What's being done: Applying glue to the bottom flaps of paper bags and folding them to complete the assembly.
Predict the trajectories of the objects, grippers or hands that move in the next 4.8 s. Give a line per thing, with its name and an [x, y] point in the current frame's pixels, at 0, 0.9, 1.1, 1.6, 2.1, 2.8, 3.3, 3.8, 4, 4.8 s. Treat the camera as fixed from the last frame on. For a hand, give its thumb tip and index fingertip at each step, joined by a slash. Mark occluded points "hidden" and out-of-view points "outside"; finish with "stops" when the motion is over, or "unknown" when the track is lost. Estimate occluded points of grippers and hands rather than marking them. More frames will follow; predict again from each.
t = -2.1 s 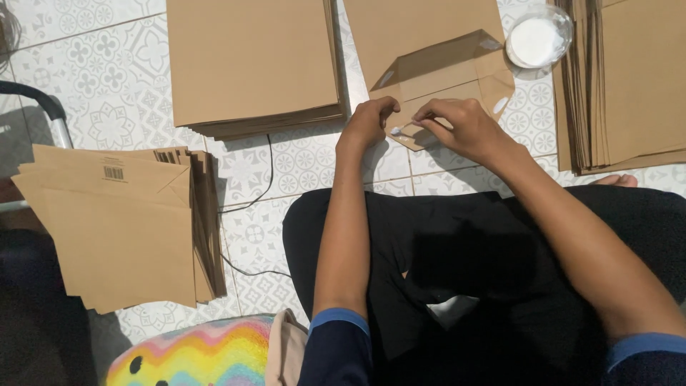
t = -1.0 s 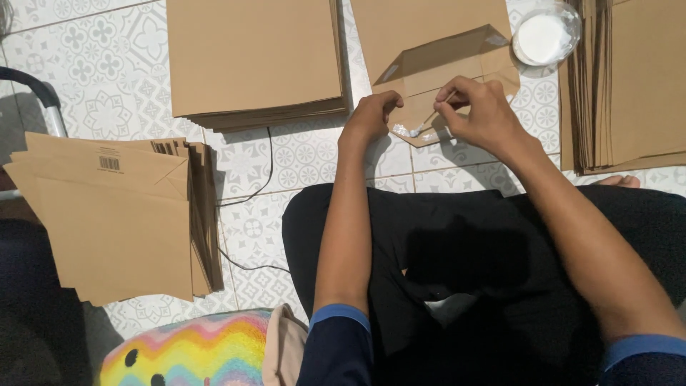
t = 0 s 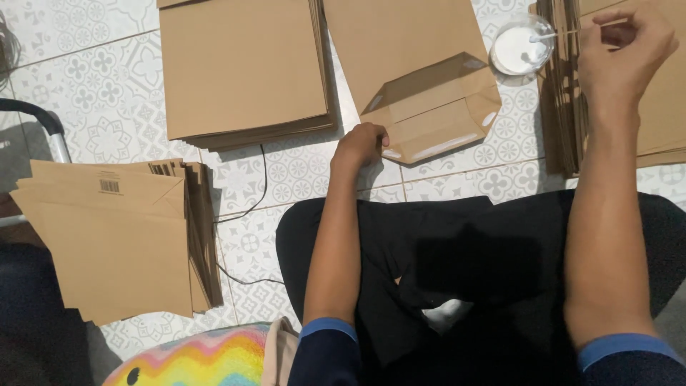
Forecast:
wooden glue stick applicator: [568, 32] [559, 43] [558, 44] [564, 40] [418, 96] [409, 99] [410, 106] [508, 20] [572, 18] [550, 62]
left hand: [370, 155]/[381, 150] [385, 132]/[385, 81] [385, 132]/[383, 82] [375, 138]/[382, 82] [381, 134]/[383, 83] [381, 133]/[386, 83] [381, 131]/[386, 83] [377, 134]/[384, 83] [379, 136]/[384, 83] [383, 139]/[384, 123]
right hand: [596, 27]/[596, 25] [570, 41]/[569, 40] [572, 42]/[569, 40] [583, 37]/[580, 33] [429, 99]/[424, 92] [418, 102]/[414, 98] [413, 108]/[409, 105] [535, 20]/[540, 19] [594, 17]/[600, 15] [435, 98]/[432, 95]

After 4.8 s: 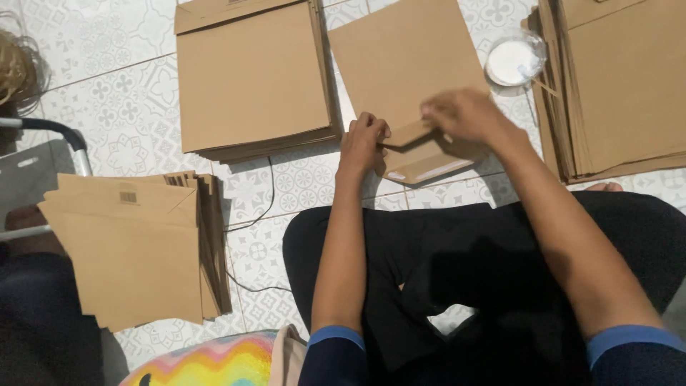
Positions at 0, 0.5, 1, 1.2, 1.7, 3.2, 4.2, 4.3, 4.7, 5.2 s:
brown paper bag: [412, 86] [413, 80] [413, 82] [425, 86] [423, 82] [421, 73] [404, 79] [408, 77] [411, 83] [409, 86]
left hand: [383, 154]/[384, 138] [373, 149]/[375, 125] [372, 143]/[369, 125] [369, 139]/[371, 133] [376, 167]/[381, 139] [368, 149]/[365, 124] [383, 135]/[384, 132] [392, 138]/[394, 134] [413, 147]/[420, 142] [418, 148]/[415, 145]
right hand: [431, 114]/[428, 111] [392, 145]/[386, 145] [406, 157]/[401, 159] [407, 151]/[400, 149] [390, 147]/[384, 128] [363, 126]/[378, 88] [449, 117]/[441, 106] [468, 116]/[461, 104] [464, 122]/[477, 93] [474, 106]/[482, 84]

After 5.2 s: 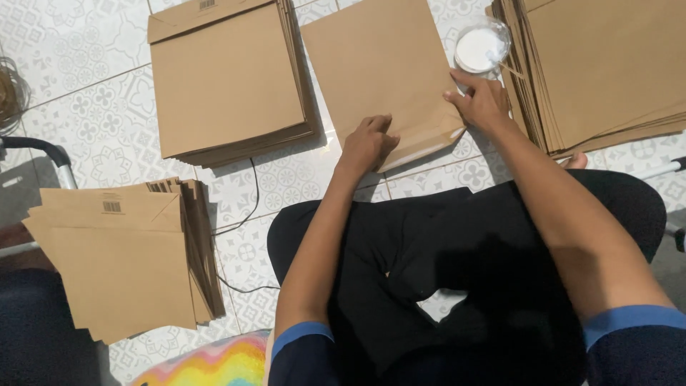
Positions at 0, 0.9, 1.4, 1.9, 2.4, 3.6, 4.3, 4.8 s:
brown paper bag: [383, 81] [382, 82] [381, 83] [388, 81] [384, 72] [401, 68] stops
left hand: [395, 142]/[392, 139] [395, 140]/[396, 135] [389, 145]/[390, 136] [352, 159]/[357, 146] [375, 158]/[363, 142] [370, 146]/[373, 106] [360, 162]/[370, 113] [360, 153]/[365, 118]
right hand: [448, 97]/[455, 75] [445, 94]/[449, 82] [441, 100]/[452, 83] [461, 105]/[442, 99] [452, 124]/[445, 104] [371, 153]/[366, 116] [355, 155]/[369, 111] [366, 136]/[368, 117]

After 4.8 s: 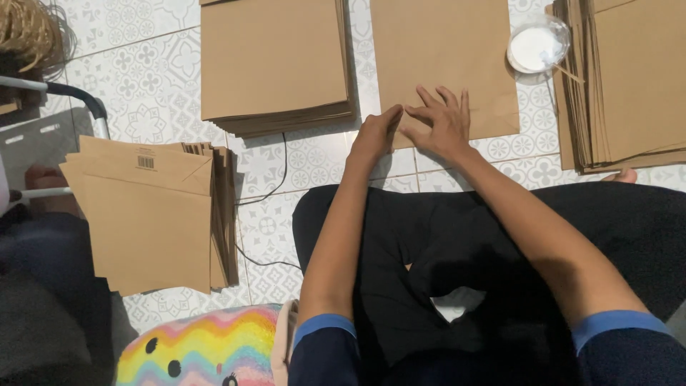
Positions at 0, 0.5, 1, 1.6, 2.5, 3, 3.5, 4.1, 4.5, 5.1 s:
left hand: [390, 145]/[402, 111] [396, 126]/[400, 123] [397, 121]/[400, 120] [391, 139]/[399, 109] [394, 135]/[402, 133] [394, 134]/[397, 127] [395, 135]/[395, 128] [393, 134]/[399, 128] [396, 138]/[411, 122] [398, 139]/[405, 117]
right hand: [401, 128]/[406, 109] [405, 116]/[407, 110] [403, 116]/[404, 110] [405, 122]/[403, 111] [426, 127]/[418, 117] [406, 150]/[404, 131] [460, 128]/[467, 106] [474, 119]/[475, 98] [443, 135]/[443, 114] [473, 121]/[479, 98]

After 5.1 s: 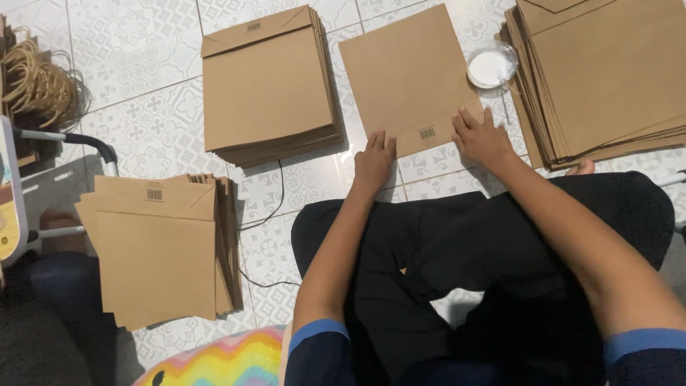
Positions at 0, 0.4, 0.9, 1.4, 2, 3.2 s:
left hand: [388, 156]/[393, 137] [428, 163]/[427, 135] [425, 154]/[422, 133] [423, 159]/[428, 139] [426, 155]/[410, 129] [406, 162]/[393, 134]
right hand: [454, 136]/[457, 117] [446, 147]/[433, 128] [466, 163]/[457, 147] [456, 154]/[432, 127] [486, 155]/[477, 151] [431, 143]/[420, 126]

